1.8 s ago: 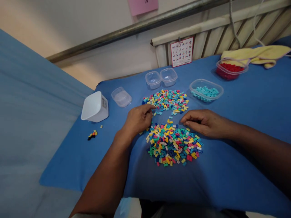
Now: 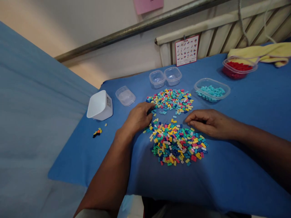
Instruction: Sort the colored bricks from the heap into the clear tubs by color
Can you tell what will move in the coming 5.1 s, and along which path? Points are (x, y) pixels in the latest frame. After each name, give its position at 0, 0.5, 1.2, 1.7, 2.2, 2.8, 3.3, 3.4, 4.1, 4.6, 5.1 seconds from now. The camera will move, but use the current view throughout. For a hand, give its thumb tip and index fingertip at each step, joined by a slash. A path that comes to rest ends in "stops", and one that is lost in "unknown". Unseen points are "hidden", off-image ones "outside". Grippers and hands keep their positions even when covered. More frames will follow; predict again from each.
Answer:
light blue brick: (154, 112) (155, 113) (155, 113) (151, 110) (193, 95) hidden hidden hidden hidden hidden hidden
light blue brick: (163, 113) (163, 113) (163, 113) (163, 113) hidden hidden (167, 112) (169, 113) (173, 115) (176, 115) (178, 103)
light blue brick: (175, 117) (175, 117) (175, 117) (175, 117) (175, 117) (175, 117) (175, 117) (175, 117) (175, 117) (177, 117) (179, 104)
left hand: (150, 114)/(156, 106) (153, 113)/(159, 110) (152, 115)/(157, 115) (151, 112)/(152, 111) (182, 100)/(184, 99) (175, 96)/(177, 97) (162, 113)/(168, 112) (165, 114)/(171, 113) (173, 116)/(174, 118) (173, 117)/(176, 118) (176, 105)/(178, 105)

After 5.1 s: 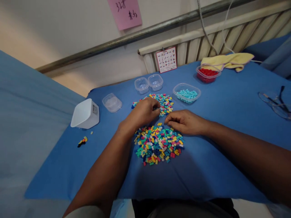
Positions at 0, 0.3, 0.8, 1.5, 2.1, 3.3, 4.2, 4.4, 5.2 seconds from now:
light blue brick: (160, 108) (180, 85) hidden hidden hidden hidden hidden hidden hidden
light blue brick: (160, 109) (180, 85) hidden hidden hidden hidden hidden hidden hidden
light blue brick: hidden hidden hidden hidden (163, 122) (178, 88) hidden hidden hidden
left hand: (157, 110)/(160, 110) (177, 88)/(179, 87) (157, 106)/(160, 107) (159, 120)/(162, 116) (161, 122)/(162, 121) (175, 92)/(179, 89) (152, 113)/(160, 113) (148, 112)/(158, 110) (131, 120)/(139, 116)

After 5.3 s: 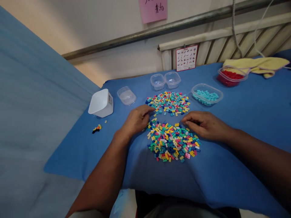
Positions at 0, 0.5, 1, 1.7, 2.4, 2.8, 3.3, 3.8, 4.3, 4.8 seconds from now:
left hand: (147, 115)/(155, 112) (145, 120)/(154, 117) (152, 120)/(159, 119) (151, 112)/(156, 111) (152, 112)/(157, 112) (153, 113)/(158, 112) (153, 113)/(158, 112) (159, 115)/(165, 111) (168, 118)/(174, 110) (168, 118)/(175, 111)
right hand: (186, 123)/(182, 125) (192, 113)/(187, 109) (194, 109)/(186, 103) (194, 107)/(187, 101) (191, 108)/(183, 105) (194, 107)/(186, 104) (191, 110)/(184, 107) (183, 113)/(176, 108) (183, 114)/(174, 109) (183, 116)/(172, 112)

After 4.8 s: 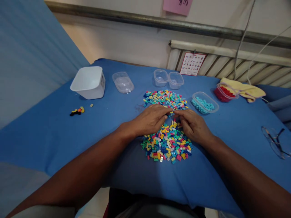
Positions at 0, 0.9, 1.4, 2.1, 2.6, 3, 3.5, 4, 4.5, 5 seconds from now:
left hand: (167, 117)/(174, 112) (165, 117)/(171, 115) (167, 118)/(175, 111) (163, 115)/(170, 112) (155, 110)/(162, 108) (153, 112)/(159, 110) (153, 110)/(157, 109) (150, 112)/(153, 113) (152, 110)/(157, 111) (150, 112)/(152, 113)
right hand: (181, 118)/(172, 113) (181, 118)/(173, 112) (180, 119)/(171, 110) (187, 119)/(179, 111) (186, 121)/(177, 116) (184, 123)/(175, 117) (190, 124)/(182, 119) (189, 124)/(181, 120) stops

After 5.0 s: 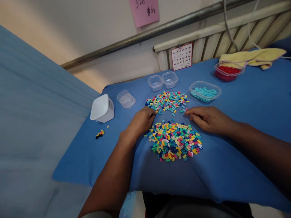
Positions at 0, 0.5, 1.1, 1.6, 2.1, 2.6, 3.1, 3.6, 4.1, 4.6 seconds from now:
light blue brick: hidden (163, 121) (168, 111) (195, 82) hidden hidden hidden hidden hidden hidden
left hand: (154, 117)/(157, 117) (162, 122)/(164, 124) (168, 112)/(167, 113) (193, 84)/(195, 83) (173, 115)/(174, 110) (170, 114)/(175, 114) (166, 113)/(173, 112) (170, 114)/(177, 106) (170, 114)/(178, 106) (171, 115)/(178, 109)
right hand: (192, 117)/(184, 116) (191, 117)/(183, 116) (190, 115)/(181, 114) (190, 115)/(181, 114) (191, 113)/(183, 111) (188, 116)/(176, 110) (191, 112)/(183, 107) (190, 119)/(178, 116) (190, 113)/(181, 109) (188, 114)/(180, 112)

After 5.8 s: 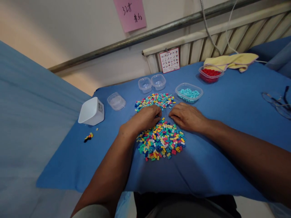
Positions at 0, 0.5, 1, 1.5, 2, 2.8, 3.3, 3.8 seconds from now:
light blue brick: (161, 117) (161, 114) (179, 86) hidden hidden hidden hidden hidden
small toy brick: hidden hidden hidden (176, 104) (173, 103) (152, 100) hidden hidden
left hand: (159, 118)/(159, 119) (159, 115)/(161, 116) (178, 88)/(180, 87) (177, 101)/(175, 104) (175, 106)/(173, 107) (151, 103)/(153, 104) (145, 114)/(149, 112) (147, 118)/(152, 117)
right hand: (172, 117)/(170, 118) (172, 117)/(170, 118) (171, 116)/(169, 117) (175, 108)/(173, 107) (174, 108)/(174, 102) (173, 111)/(171, 108) (173, 113)/(171, 111) (173, 114)/(171, 113)

